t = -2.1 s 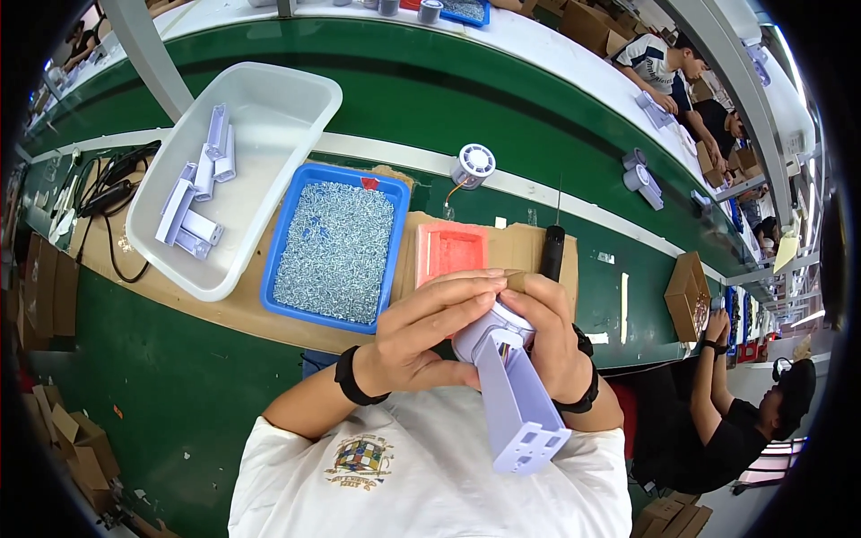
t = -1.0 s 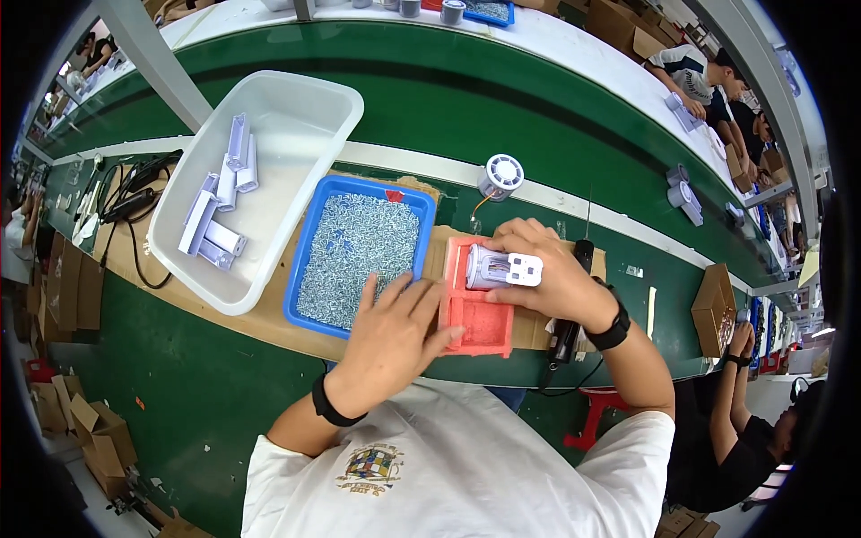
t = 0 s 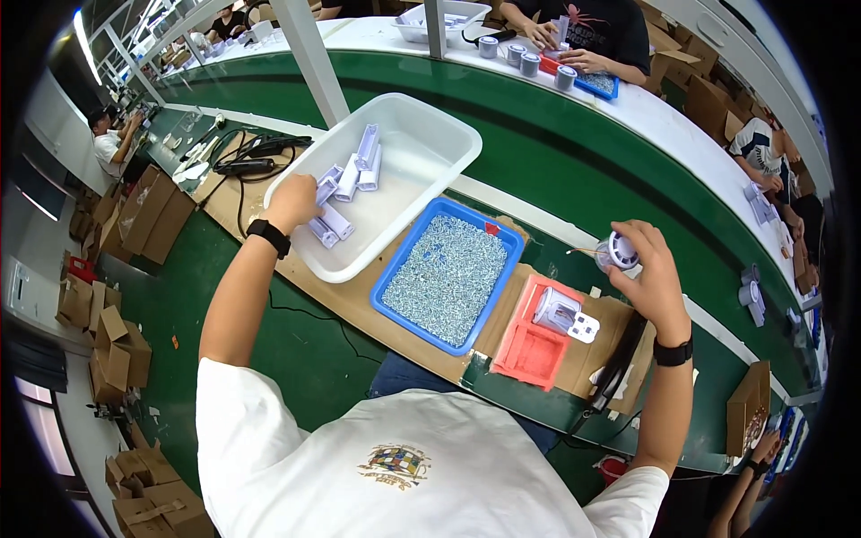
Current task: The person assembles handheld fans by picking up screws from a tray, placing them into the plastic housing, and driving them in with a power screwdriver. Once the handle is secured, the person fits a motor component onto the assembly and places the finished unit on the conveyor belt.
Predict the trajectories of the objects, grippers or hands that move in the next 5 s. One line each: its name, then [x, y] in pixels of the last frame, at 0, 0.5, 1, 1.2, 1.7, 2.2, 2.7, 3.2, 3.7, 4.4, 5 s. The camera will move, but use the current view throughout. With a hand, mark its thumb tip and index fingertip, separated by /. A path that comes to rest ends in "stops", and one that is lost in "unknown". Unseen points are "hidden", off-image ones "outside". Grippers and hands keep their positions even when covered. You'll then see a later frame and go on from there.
round lavender fan head: [618, 252] [655, 337] [622, 359] [629, 345] [599, 355] [580, 380] [572, 383] [577, 366] [588, 368] [550, 371] [532, 350]
lavender fan handle housing: [315, 192] [408, 260] [478, 304] [490, 321] [498, 344] [503, 376] [501, 396] [518, 408] [557, 432] [584, 411] [561, 361]
left hand: [316, 202]/[310, 187] [403, 251]/[434, 227] [436, 270]/[493, 258] [494, 345]/[508, 287] [491, 366]/[522, 311] [523, 408]/[521, 351] [530, 423]/[527, 369] [547, 423]/[530, 379] [562, 420]/[564, 384] [506, 380]/[522, 336] [503, 377]/[515, 337]
right hand: [617, 270]/[619, 228] [640, 354]/[682, 290] [598, 379]/[637, 316] [610, 368]/[643, 310] [587, 373]/[589, 329] [538, 426]/[598, 348] [538, 438]/[598, 351] [538, 401]/[602, 340] [562, 395]/[599, 345] [540, 405]/[579, 344] [536, 381]/[554, 338]

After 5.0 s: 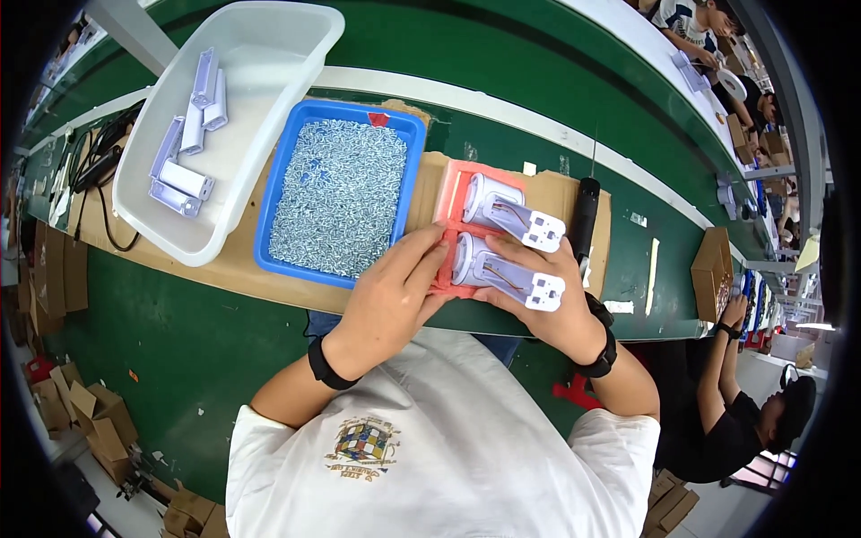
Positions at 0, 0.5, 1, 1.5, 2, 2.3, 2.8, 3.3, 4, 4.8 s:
black power screwdriver: [583, 229] [579, 241] [653, 276] [701, 327] [564, 313] [652, 305] [744, 423] [743, 448] [735, 385] [735, 367]
crumpled white tissue: hidden [552, 267] [581, 283] [552, 285] [534, 274] [619, 262] [631, 247] stops
left hand: [446, 299]/[445, 250] [343, 250]/[349, 239] [341, 236]/[339, 234] [347, 241]/[352, 233] [345, 254]/[342, 248] [339, 249]/[337, 245] [395, 279]/[398, 269] [436, 276]/[441, 264] [465, 276]/[479, 264] [477, 286]/[502, 261]
right hand: [488, 295]/[496, 240] [577, 267]/[563, 252] [618, 272]/[679, 247] [669, 350]/[727, 278] [563, 329]/[554, 289] [639, 324]/[648, 273] [733, 455]/[763, 398] unknown

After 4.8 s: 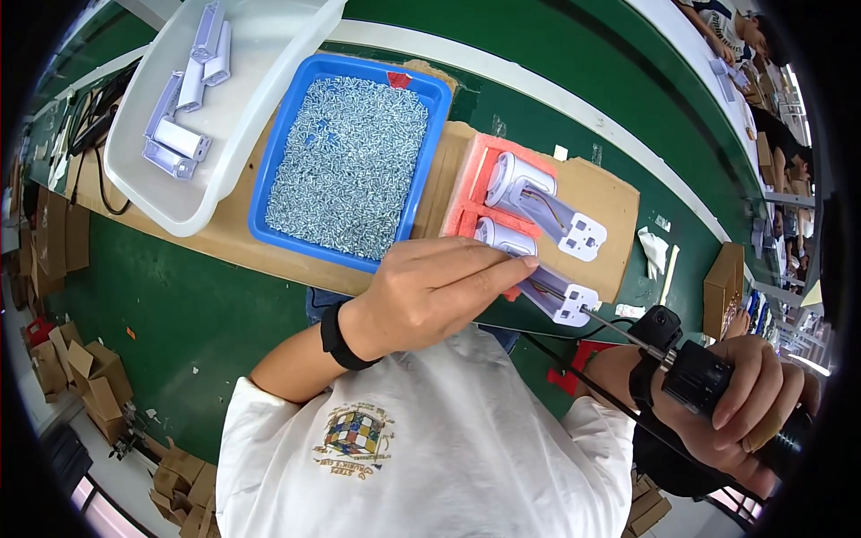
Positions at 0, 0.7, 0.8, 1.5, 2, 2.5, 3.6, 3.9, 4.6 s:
black power screwdriver: [740, 408] [726, 418] [718, 420] [710, 384] [747, 432] [747, 446] [734, 411] [735, 402] [727, 403]
left hand: [494, 278]/[528, 258] [492, 276]/[518, 236] [489, 284]/[513, 248] [488, 286]/[506, 254] [478, 279]/[501, 249] [377, 227]/[373, 223] [491, 252]/[517, 235] [492, 256]/[515, 239] [489, 273]/[527, 238]

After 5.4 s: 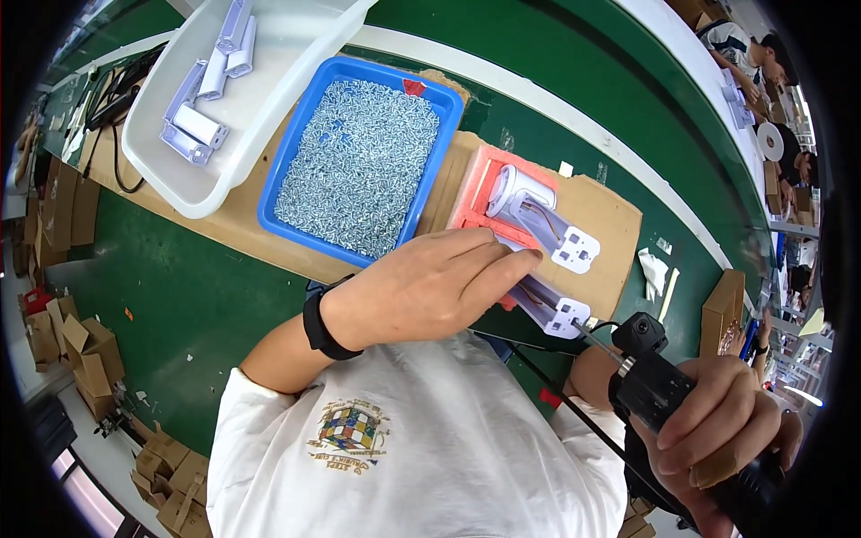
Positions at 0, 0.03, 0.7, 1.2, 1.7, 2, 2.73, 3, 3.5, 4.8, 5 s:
black power screwdriver: [700, 433] [700, 433] [700, 421] [703, 419] [696, 418] [701, 399] [733, 440] [734, 439] [734, 431] [729, 413] [725, 413]
left hand: [489, 288]/[527, 252] [488, 289]/[527, 252] [482, 293]/[499, 248] [484, 292]/[499, 250] [482, 290]/[498, 251] [481, 289]/[496, 250] [387, 219]/[389, 206] [388, 208]/[386, 206] [469, 265]/[458, 260] [491, 279]/[487, 279] [494, 285]/[498, 277]

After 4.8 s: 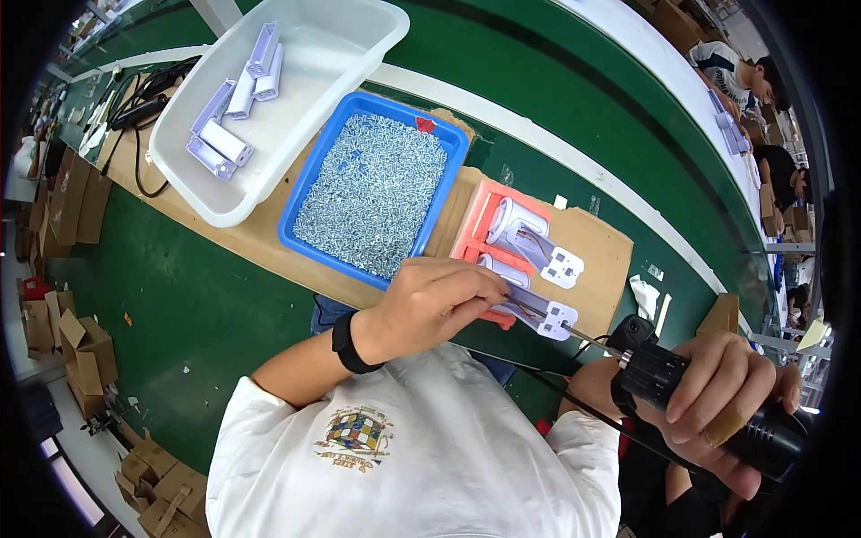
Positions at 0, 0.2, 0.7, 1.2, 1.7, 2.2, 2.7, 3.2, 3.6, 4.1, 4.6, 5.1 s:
black power screwdriver: [713, 405] [709, 405] [696, 403] [689, 398] [718, 420] [749, 442] [720, 383] [715, 366] [718, 358] [716, 354] [720, 342] [720, 343]
left hand: [489, 299]/[486, 298] [492, 305]/[496, 296] [482, 306]/[499, 284] [479, 308]/[497, 286] [477, 305]/[499, 284] [389, 238]/[393, 226] [387, 236]/[385, 227] [495, 251]/[496, 247] [500, 251]/[511, 240] [500, 251]/[510, 241] [507, 256]/[514, 238] [506, 265]/[521, 240]
right hand: [721, 507]/[786, 396] [720, 509]/[788, 394] [699, 519]/[774, 398] [686, 524]/[757, 397] unknown

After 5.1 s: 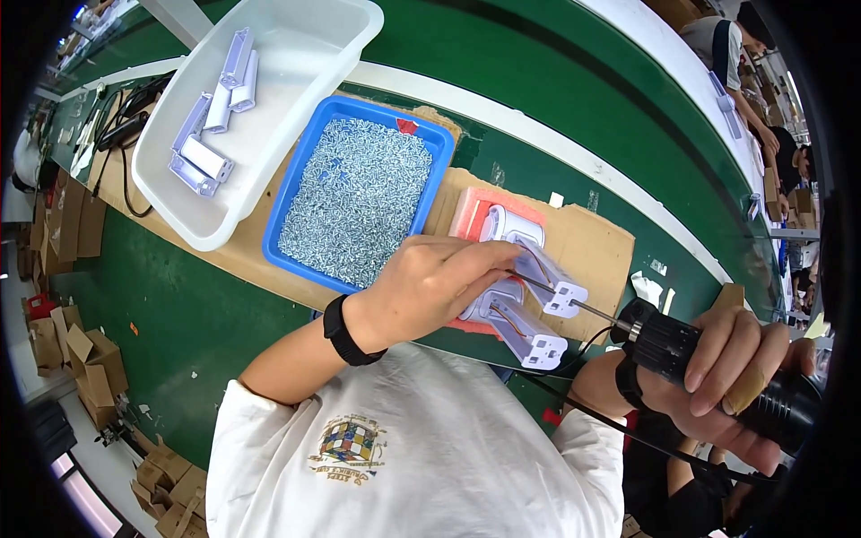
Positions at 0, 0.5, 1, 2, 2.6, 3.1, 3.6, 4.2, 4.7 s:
black power screwdriver: [720, 371] [708, 398] [704, 396] [704, 378] [726, 443] [753, 389] [761, 334] [769, 366] [743, 393]
round lavender fan head: hidden hidden hidden hidden outside outside outside [547, 157] [549, 169]
round lavender fan head: hidden hidden hidden hidden outside outside outside [417, 30] [499, 144]
left hand: [497, 275]/[511, 250] [493, 263]/[512, 234] [494, 261]/[509, 234] [493, 258]/[509, 230] [425, 219]/[413, 188] outside outside [538, 185]/[525, 131] [375, 212]/[371, 202]
right hand: [743, 487]/[804, 356] [703, 533]/[794, 408] outside/[793, 398] [679, 533]/[778, 389] unknown

